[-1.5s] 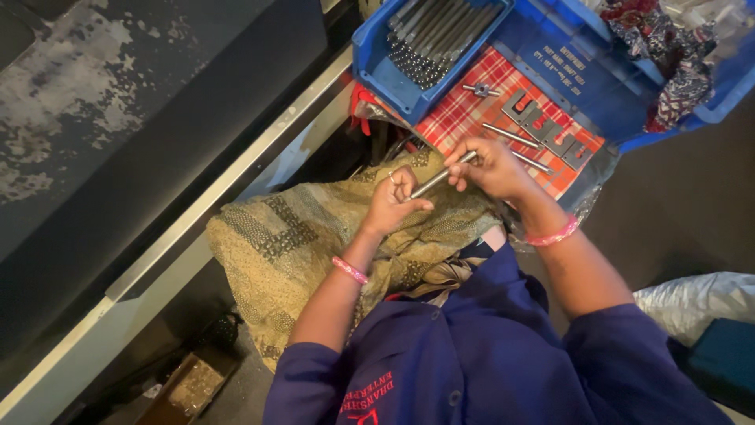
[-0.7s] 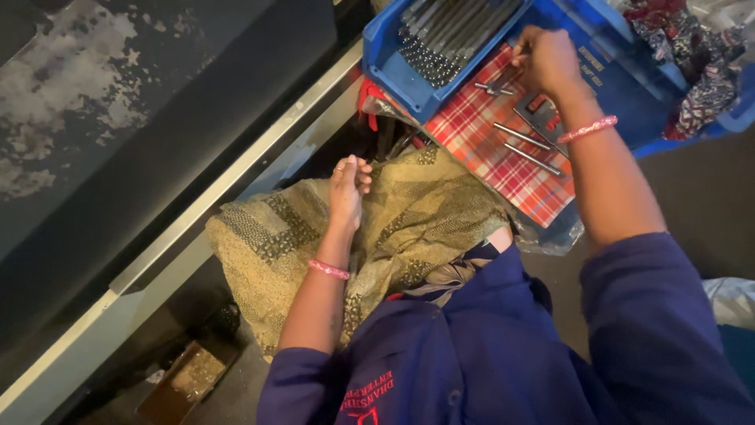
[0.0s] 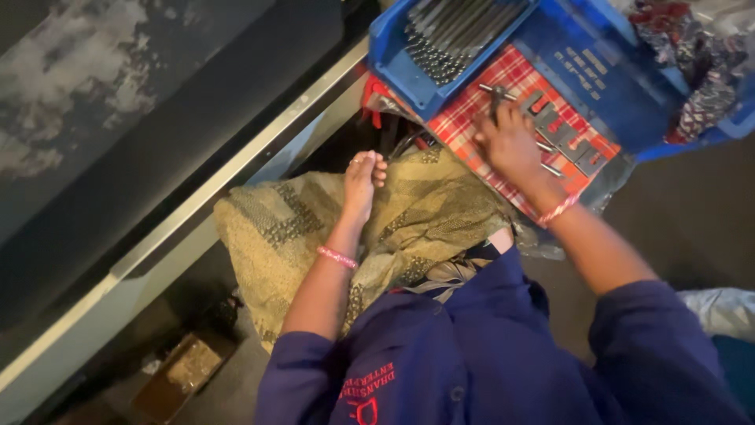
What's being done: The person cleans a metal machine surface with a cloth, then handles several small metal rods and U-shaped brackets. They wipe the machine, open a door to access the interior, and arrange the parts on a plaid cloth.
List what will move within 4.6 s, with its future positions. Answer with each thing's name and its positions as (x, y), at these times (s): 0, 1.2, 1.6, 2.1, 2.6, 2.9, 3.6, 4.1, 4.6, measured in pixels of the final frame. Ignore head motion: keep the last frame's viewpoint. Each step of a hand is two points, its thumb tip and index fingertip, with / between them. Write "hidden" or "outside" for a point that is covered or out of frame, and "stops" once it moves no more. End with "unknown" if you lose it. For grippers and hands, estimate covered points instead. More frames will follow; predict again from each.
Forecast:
dark grey metal rod: (494, 109) (504, 138) stops
shiny machined metal rod: (541, 145) (541, 145) (541, 145) (543, 157) (624, 155) (627, 172) (637, 183) (639, 178) (634, 174)
large U-shaped metal bracket: (536, 104) (536, 104) (536, 104) (536, 104) (536, 104) (536, 104) (536, 104) (556, 124) (534, 142)
left hand: (370, 155)/(379, 161) (75, 357)/(69, 357) (269, 211)/(259, 191) (358, 192)/(359, 184) (388, 184)/(390, 178) (407, 168)/(409, 164) (538, 162)/(534, 158) (562, 144)/(538, 117) (557, 134)/(550, 123)
right hand: (480, 138)/(484, 123) (473, 169)/(480, 146) (553, 167)/(552, 159) (526, 165)/(536, 158) (599, 173)/(607, 166) (598, 188)/(607, 182) (613, 189)/(619, 189) stops

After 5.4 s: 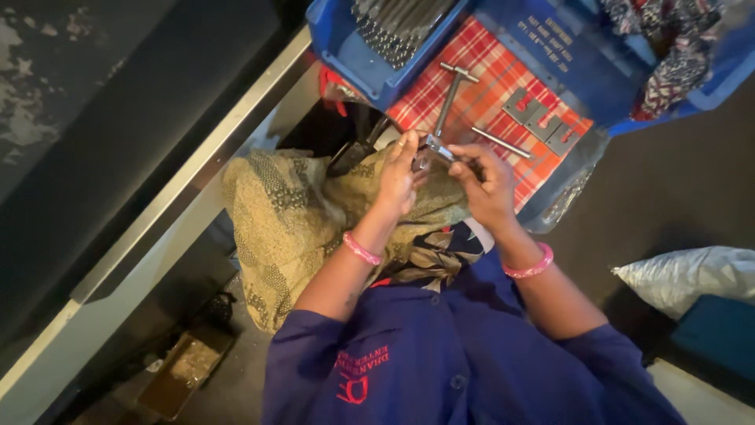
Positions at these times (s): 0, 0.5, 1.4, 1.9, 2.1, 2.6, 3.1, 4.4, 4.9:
shiny machined metal rod: (449, 155) (421, 171) (403, 188) (402, 187) (403, 185) (407, 188) (413, 189) (418, 184) (413, 201)
large U-shaped metal bracket: (423, 152) (407, 166) (406, 180) (406, 179) (408, 179) (412, 187) (421, 183) (421, 177) (412, 168)
left hand: (411, 134)/(426, 141) (395, 142)/(414, 149) (394, 152)/(411, 159) (395, 154)/(409, 163) (397, 154)/(411, 162) (401, 154)/(414, 165) (411, 156)/(421, 168) (408, 149)/(419, 162) (399, 154)/(403, 163)
right hand: (455, 167)/(456, 151) (422, 175)/(429, 165) (413, 191)/(425, 190) (412, 191)/(424, 188) (414, 189)/(426, 187) (411, 200)/(419, 181) (402, 208)/(415, 189) (421, 192)/(425, 180) (400, 206)/(415, 191)

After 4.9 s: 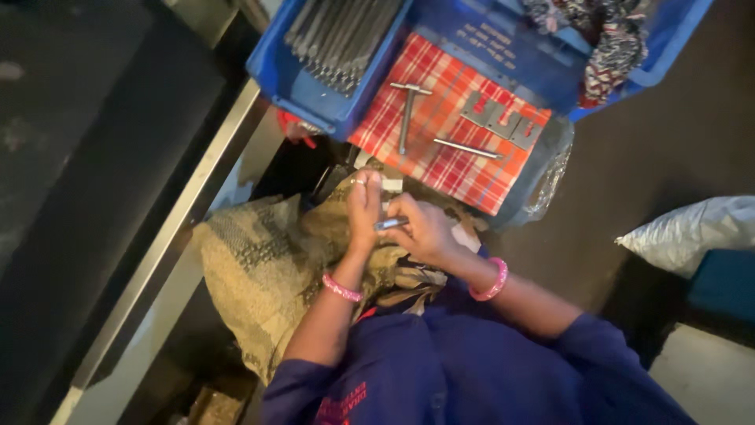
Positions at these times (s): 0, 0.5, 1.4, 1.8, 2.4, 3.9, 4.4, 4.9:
shiny machined metal rod: (394, 223) (442, 181) (464, 183) (466, 178) (492, 171) (398, 203) (395, 203) (454, 217)
large U-shaped metal bracket: (390, 185) (436, 156) (451, 99) (456, 100) (443, 100) stops
U-shaped metal bracket: (478, 109) (478, 109) (478, 109) (478, 109) (476, 129) (396, 196) (401, 203) (418, 195)
left hand: (374, 176)/(381, 183) (424, 141)/(427, 149) (452, 103)/(444, 86) (453, 117)/(456, 92) (464, 132)/(462, 124) (382, 167)/(396, 187) (390, 174)/(404, 193) (407, 172)/(417, 191)
right hand: (383, 230)/(394, 213) (428, 190)/(438, 174) (461, 186)/(465, 171) (463, 185)/(470, 174) (486, 177)/(489, 168) (414, 208)/(418, 207) (411, 211)/(419, 210) (429, 208)/(444, 202)

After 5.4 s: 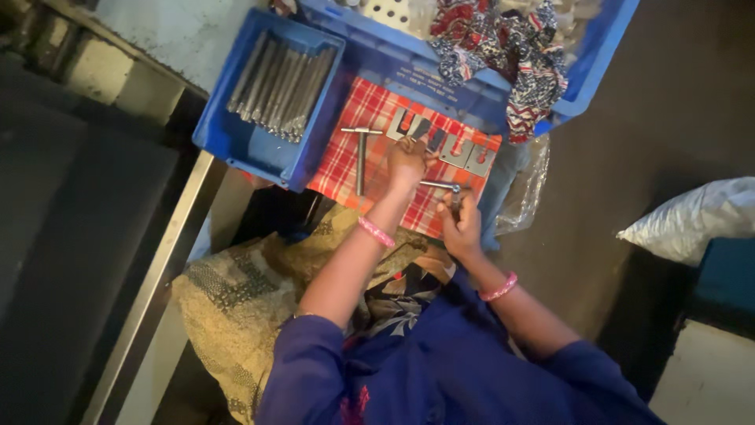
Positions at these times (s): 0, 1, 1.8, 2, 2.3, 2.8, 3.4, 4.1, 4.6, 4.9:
shiny machined metal rod: (455, 198) (470, 186) (352, 250) (349, 251) (350, 253) (357, 256) (358, 258) (494, 183) (501, 185) (496, 179)
U-shaped metal bracket: (455, 151) (427, 154) (348, 240) (346, 243) (346, 250) (351, 252) (358, 249) (413, 201) (453, 141) (453, 141)
left hand: (424, 140)/(424, 148) (429, 158)/(426, 154) (332, 219)/(356, 221) (331, 221)/(355, 225) (332, 226)/(356, 237) (338, 226)/(361, 240) (347, 226)/(368, 235) (408, 200)/(414, 199) (440, 177)/(436, 157) (429, 167)/(420, 134)
right hand: (441, 205)/(448, 202) (456, 198)/(456, 193) (354, 254)/(354, 244) (356, 256)/(355, 247) (358, 256)/(358, 251) (363, 257)/(366, 255) (359, 270)/(363, 259) (478, 186)/(478, 192) (489, 187)/(487, 186) (484, 189)/(481, 187)

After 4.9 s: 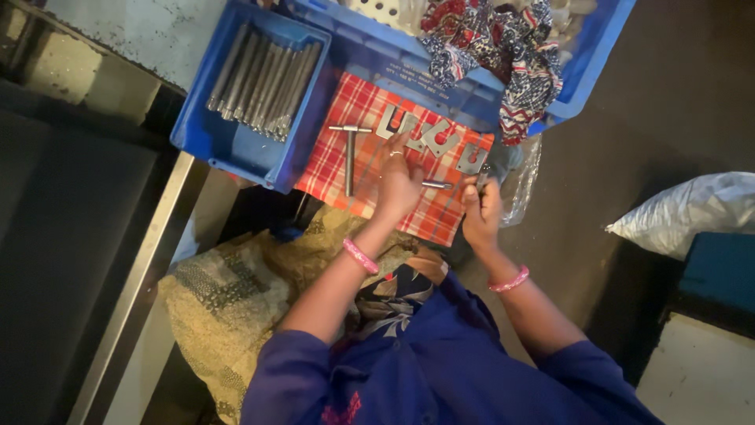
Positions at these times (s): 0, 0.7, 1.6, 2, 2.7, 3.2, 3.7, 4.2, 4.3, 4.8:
shiny machined metal rod: (483, 178) (481, 179) (485, 178) (470, 170) (346, 245) (336, 259) (332, 267) (329, 268) (323, 277) (367, 252)
U-shaped metal bracket: (416, 135) (418, 139) (407, 146) stops
small U-shaped metal bracket: (472, 158) (472, 158) (468, 158) (398, 182) (307, 237) (312, 258) (323, 268) (331, 262) (333, 264) (340, 249)
left hand: (415, 164)/(406, 130) (435, 164)/(437, 151) (462, 167)/(464, 160) (396, 174)/(402, 179) (286, 222)/(312, 231) (294, 232)/(314, 240) (316, 238)/(324, 251) (325, 233)/(333, 254) (326, 232)/(335, 251) (324, 221)/(336, 239)
right hand: (470, 188)/(468, 186) (471, 188)/(469, 185) (478, 185)/(473, 181) (462, 178)/(462, 177) (363, 257)/(354, 238) (341, 269)/(336, 248) (334, 274)/(347, 274) (333, 275)/(340, 271) (325, 289)/(332, 275) (361, 248)/(374, 252)

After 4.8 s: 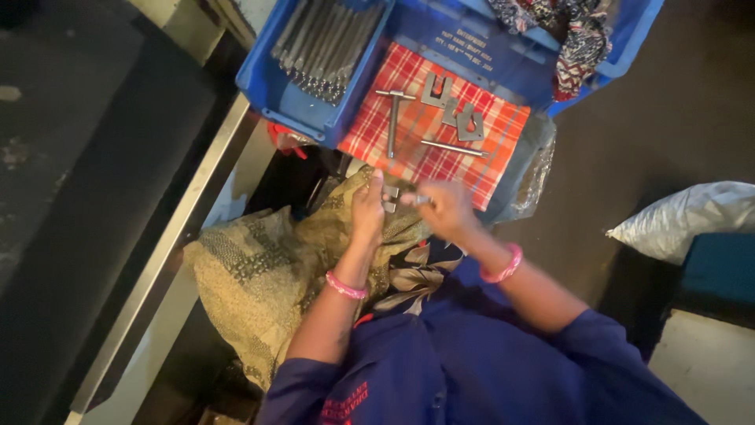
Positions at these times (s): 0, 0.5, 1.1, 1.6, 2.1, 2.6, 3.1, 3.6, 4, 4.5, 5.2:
shiny machined metal rod: (420, 199) (481, 133) (485, 128) (479, 131) (525, 118) (497, 140) (468, 126) (450, 110) (441, 113) (428, 170) (531, 123)
U-shaped metal bracket: (453, 113) (453, 113) (453, 113) (453, 113) (453, 113) (453, 113) (455, 113) (456, 104) (456, 96) (462, 106) (462, 106)
U-shaped metal bracket: (470, 123) (473, 122) (478, 127) (486, 128) (492, 119) (483, 132) hidden hidden hidden (485, 123) (485, 123)
small U-shaped metal bracket: (389, 198) (384, 191) (384, 189) (386, 187) (384, 184) (383, 184) (383, 184) (381, 187) (380, 187) (409, 175) (507, 129)
left hand: (376, 170)/(385, 190) (371, 167)/(382, 182) (373, 167)/(385, 179) (372, 166)/(383, 178) (370, 164)/(378, 175) (370, 162)/(378, 174) (371, 164)/(380, 173) (369, 167)/(378, 177) (368, 165)/(379, 176) (400, 174)/(408, 175) (384, 172)/(389, 164)
right hand: (414, 195)/(426, 200) (471, 139)/(478, 128) (478, 139)/(485, 125) (474, 138)/(481, 128) (503, 124)/(499, 124) (488, 146)/(492, 130) (461, 136)/(464, 119) (446, 119)/(450, 96) (438, 121)/(441, 99) (417, 178)/(419, 173) (515, 126)/(522, 131)

